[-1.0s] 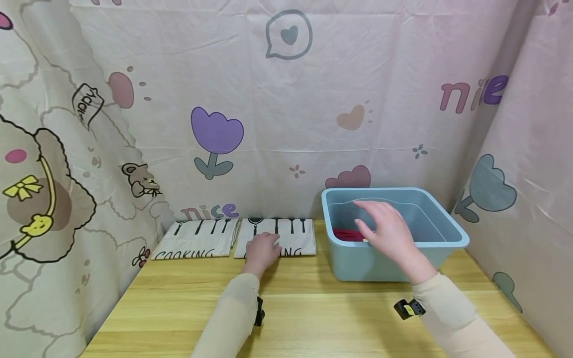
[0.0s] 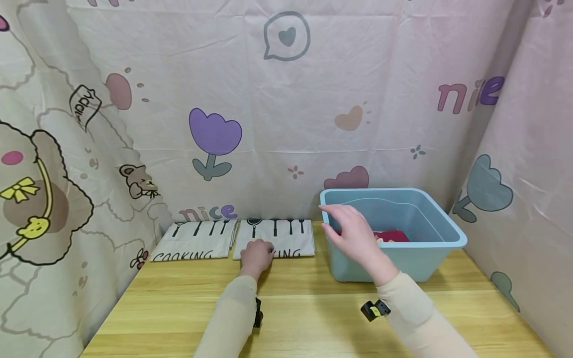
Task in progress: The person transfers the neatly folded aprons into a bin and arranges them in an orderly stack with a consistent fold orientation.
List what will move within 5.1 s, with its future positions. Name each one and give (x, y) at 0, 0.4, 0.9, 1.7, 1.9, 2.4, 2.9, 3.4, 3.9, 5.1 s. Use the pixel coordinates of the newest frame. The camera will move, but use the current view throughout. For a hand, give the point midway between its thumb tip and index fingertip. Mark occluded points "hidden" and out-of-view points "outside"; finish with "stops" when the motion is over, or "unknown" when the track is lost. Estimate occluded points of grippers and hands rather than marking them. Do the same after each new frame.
folded white apron with utensil print: (274, 239) (275, 242) (274, 250) (272, 264) (272, 268) (269, 276) stops
left hand: (267, 255) (267, 258) (265, 270) (259, 287) (258, 291) (254, 300) (252, 301) (239, 274) (221, 267) (217, 271)
right hand: (316, 218) (305, 223) (299, 229) (292, 247) (290, 253) (294, 261) (299, 263) (301, 265) stops

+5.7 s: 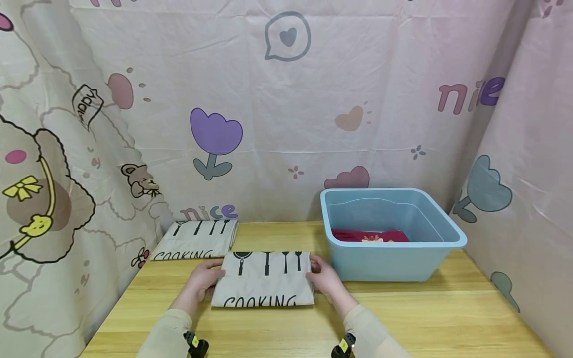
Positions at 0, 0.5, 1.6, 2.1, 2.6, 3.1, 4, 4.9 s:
folded white apron with utensil print: (265, 278) (265, 276) (248, 257) (244, 245) (249, 231) (258, 220) (283, 204) (323, 197)
left hand: (217, 270) (215, 269) (196, 245) (189, 233) (191, 219) (198, 208) (221, 192) (262, 185)
right hand: (302, 268) (304, 263) (293, 243) (291, 229) (298, 215) (308, 205) (334, 193) (372, 185)

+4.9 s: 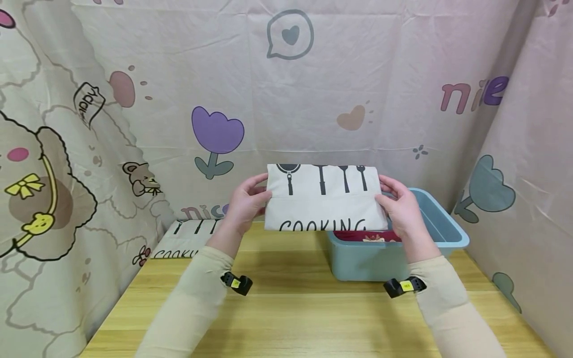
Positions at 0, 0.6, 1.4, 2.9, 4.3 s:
folded white apron with utensil print: (325, 197) (354, 195) (378, 205) (376, 237) (376, 237)
left hand: (264, 184) (294, 182) (320, 191) (338, 201) (313, 214)
right hand: (375, 185) (402, 184) (422, 190) (426, 200) (391, 204)

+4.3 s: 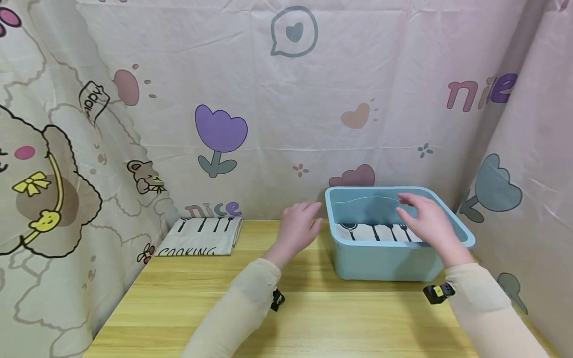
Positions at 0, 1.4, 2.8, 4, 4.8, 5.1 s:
folded white apron with utensil print: (200, 237) (200, 237) (199, 236) (222, 248) (247, 263) (252, 265)
left hand: (316, 212) (238, 235) (219, 251) (246, 269) (272, 287) (279, 291)
right hand: (396, 203) (340, 211) (293, 229) (282, 245) (294, 248) (294, 250)

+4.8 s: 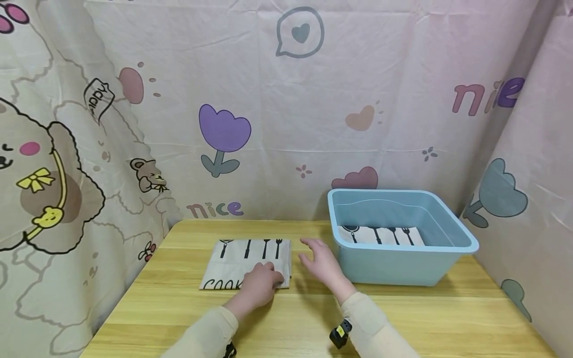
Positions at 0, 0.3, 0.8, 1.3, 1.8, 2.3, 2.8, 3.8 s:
left hand: (273, 288) (280, 292) (268, 273) (233, 256) (212, 253) (208, 254) (205, 255) (212, 262)
right hand: (296, 250) (296, 252) (295, 254) (294, 256) (292, 255) (292, 259) stops

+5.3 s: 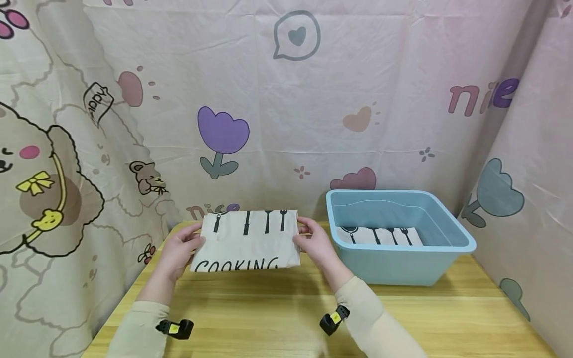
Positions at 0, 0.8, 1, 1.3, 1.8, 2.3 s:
folded white apron with utensil print: (248, 240) (277, 217) (293, 214) (317, 210) (353, 203) hidden
left hand: (196, 232) (220, 207) (236, 203) (262, 198) (297, 191) unknown
right hand: (290, 229) (323, 206) (339, 203) (365, 200) (401, 193) unknown

